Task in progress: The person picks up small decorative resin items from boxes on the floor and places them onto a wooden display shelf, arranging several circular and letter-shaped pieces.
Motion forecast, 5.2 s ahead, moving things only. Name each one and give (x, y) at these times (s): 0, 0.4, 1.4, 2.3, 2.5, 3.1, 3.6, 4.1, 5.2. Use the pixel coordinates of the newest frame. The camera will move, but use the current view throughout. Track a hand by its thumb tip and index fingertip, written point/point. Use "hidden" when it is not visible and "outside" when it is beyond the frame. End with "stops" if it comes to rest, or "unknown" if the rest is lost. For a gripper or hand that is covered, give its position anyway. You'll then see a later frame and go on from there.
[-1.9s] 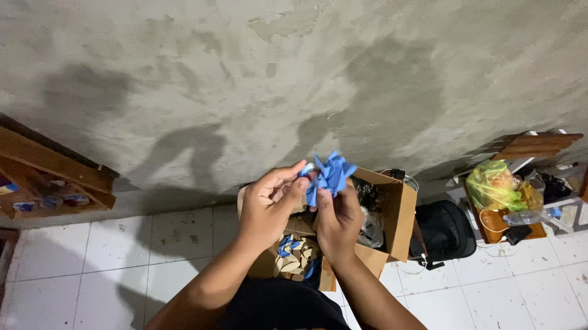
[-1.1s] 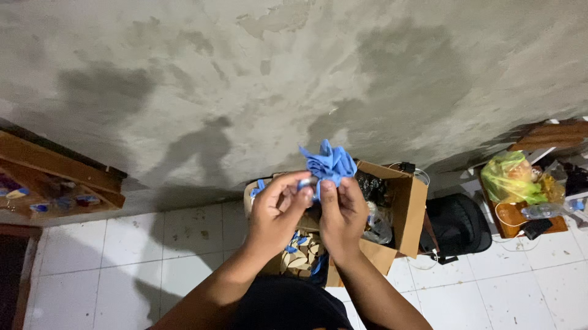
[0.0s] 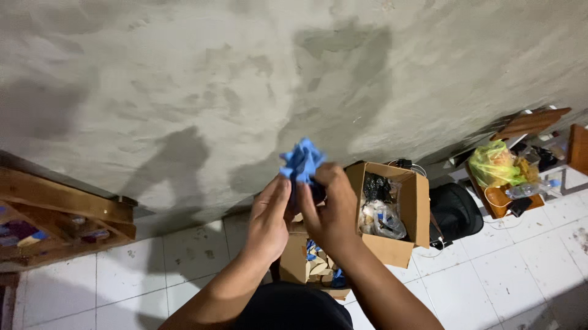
blue cloth: (302, 162) (271, 166) (251, 163) (283, 180) (292, 178) (319, 169) (323, 161) (334, 181) (355, 199)
small blue and white resin ring: hidden hidden hidden hidden hidden hidden (315, 177) hidden (377, 197)
left hand: (285, 181)/(308, 175) (243, 176)/(270, 168) (207, 179)/(221, 167) (233, 203)/(247, 190) (241, 200)/(254, 183) (289, 192)/(293, 164) (310, 191)/(303, 164) (328, 197)/(321, 172) (378, 213)/(381, 185)
right hand: (299, 183)/(308, 177) (260, 181)/(262, 173) (222, 178)/(229, 174) (258, 197)/(267, 200) (269, 199)/(279, 202) (316, 186)/(323, 184) (335, 181)/(337, 176) (346, 197)/(347, 188) (368, 212)/(362, 209)

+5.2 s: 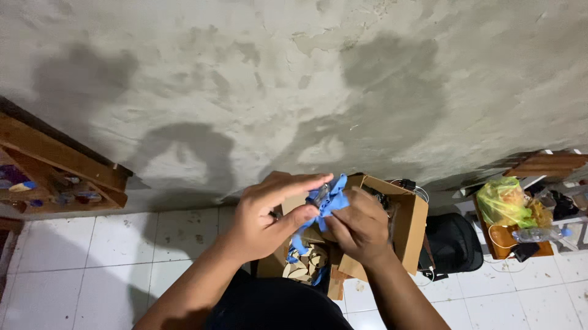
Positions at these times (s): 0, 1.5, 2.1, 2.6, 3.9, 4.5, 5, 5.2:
blue cloth: (328, 202) (326, 200) (307, 238) (310, 275) (310, 275) (310, 275) hidden hidden
small blue and white resin ring: (321, 193) (315, 195) (278, 210) (242, 225) (189, 189) (149, 160) (57, 154) outside
left hand: (320, 210)/(326, 181) (313, 214)/(313, 182) (268, 204)/(279, 200) (229, 213)/(246, 224) (159, 190)/(166, 161) (108, 167)/(105, 133) outside outside
right hand: (326, 213)/(320, 208) (320, 214)/(317, 209) (312, 232)/(310, 232) (288, 211)/(297, 216) (190, 195)/(193, 189) (139, 170)/(140, 165) (30, 167)/(32, 134) outside

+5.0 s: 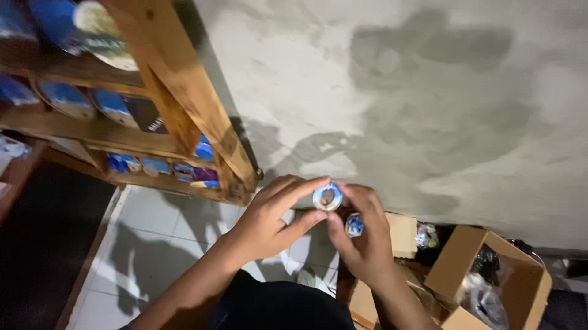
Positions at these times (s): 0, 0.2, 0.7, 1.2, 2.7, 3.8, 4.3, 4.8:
small blue and white resin ring: (327, 197) (267, 194) (65, 164) outside hidden (14, 40) stops
left hand: (321, 213)/(328, 179) (256, 211)/(264, 175) (32, 175)/(36, 139) outside outside (8, 208)/(52, 209) unknown
right hand: (332, 218)/(341, 186) (270, 213)/(280, 181) (72, 185)/(82, 151) outside (1, 44)/(17, 40) unknown

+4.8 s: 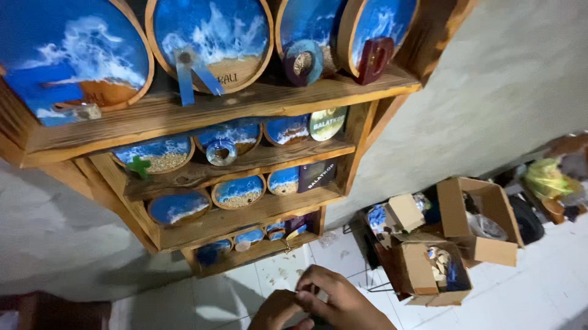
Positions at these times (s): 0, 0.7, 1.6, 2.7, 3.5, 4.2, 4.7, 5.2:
dark red resin letter D: (375, 60) (375, 60) (393, 54) (272, 209) (12, 245) outside (97, 106) (73, 86)
blue resin letter E: (53, 93) (53, 93) (53, 93) (53, 93) (58, 101) (70, 101) (233, 37) (218, 57)
left hand: (311, 321)/(316, 308) (330, 321)/(341, 285) outside/(272, 312) (282, 237)/(263, 193) (82, 245)/outside (61, 233)/outside (115, 89)/(84, 74) (105, 79)/(38, 57)
right hand: (298, 292)/(299, 292) (416, 208)/(405, 190) (371, 65)/(423, 42) (266, 238)/(274, 193) (91, 58)/(83, 76) (54, 105)/(55, 90) (253, 33)/(250, 3) (230, 45)/(185, 45)

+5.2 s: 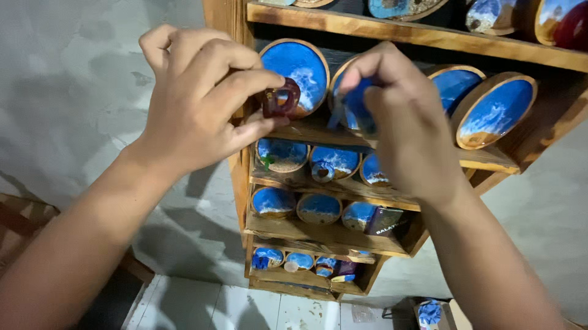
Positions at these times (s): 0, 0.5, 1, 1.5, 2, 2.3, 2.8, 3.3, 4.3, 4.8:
dark red resin letter D: (280, 98) (282, 106) (283, 105) hidden hidden hidden hidden (268, 111) stops
blue resin letter E: (360, 103) (344, 103) (326, 93) hidden hidden hidden hidden hidden (444, 142) (480, 138)
light blue resin letter A: (338, 110) (338, 110) (338, 110) (338, 110) (338, 110) (364, 123) (354, 128) (322, 102) (354, 112) (411, 115)
teal and purple resin letter O: hidden hidden hidden hidden (428, 134) (433, 137) (412, 136) (372, 132) (368, 120) (365, 112)
left hand: (288, 99)/(275, 81) (300, 125)/(275, 85) (300, 123)/(273, 82) (281, 96)/(270, 95) (324, 111)/(322, 104) (361, 87)/(348, 104) (346, 102)/(332, 112) (327, 99)/(319, 93) (347, 118)/(346, 109) (399, 128)/(390, 104)
right hand: (374, 98)/(348, 92) (306, 107)/(308, 69) (299, 99)/(305, 106) (299, 105)/(326, 99) (453, 132)/(470, 121) (442, 131)/(467, 135) (424, 123)/(452, 147) (386, 118)/(408, 131) (439, 157)/(438, 132) (493, 140)/(491, 124)

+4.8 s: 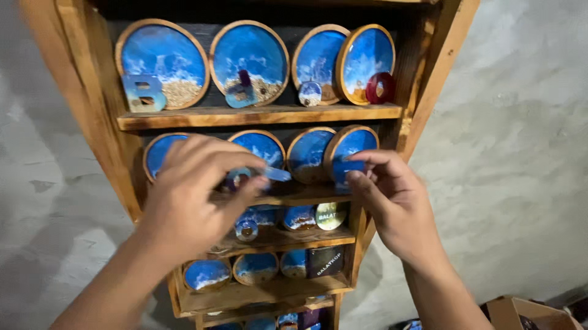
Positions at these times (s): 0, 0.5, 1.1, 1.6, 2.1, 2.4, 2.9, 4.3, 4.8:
blue resin letter E: (348, 174) (378, 183) (385, 185) (389, 174) (361, 171) (358, 174) (361, 172) (359, 183) (359, 183)
light blue resin letter A: (274, 174) (293, 168) (300, 173) (301, 164) (316, 168) (314, 172) (312, 169) (302, 182) (302, 182)
left hand: (266, 187)/(261, 167) (294, 178)/(294, 156) (309, 178)/(305, 167) (311, 174)/(307, 161) (318, 177)/(314, 166) (315, 173)/(315, 163) (324, 174)/(320, 157) outside outside
right hand: (356, 174)/(353, 162) (390, 183)/(384, 167) (396, 191)/(400, 178) (402, 178)/(413, 175) (369, 176)/(373, 168) (369, 176)/(368, 170) (374, 174)/(376, 169) (380, 328)/(372, 321) outside

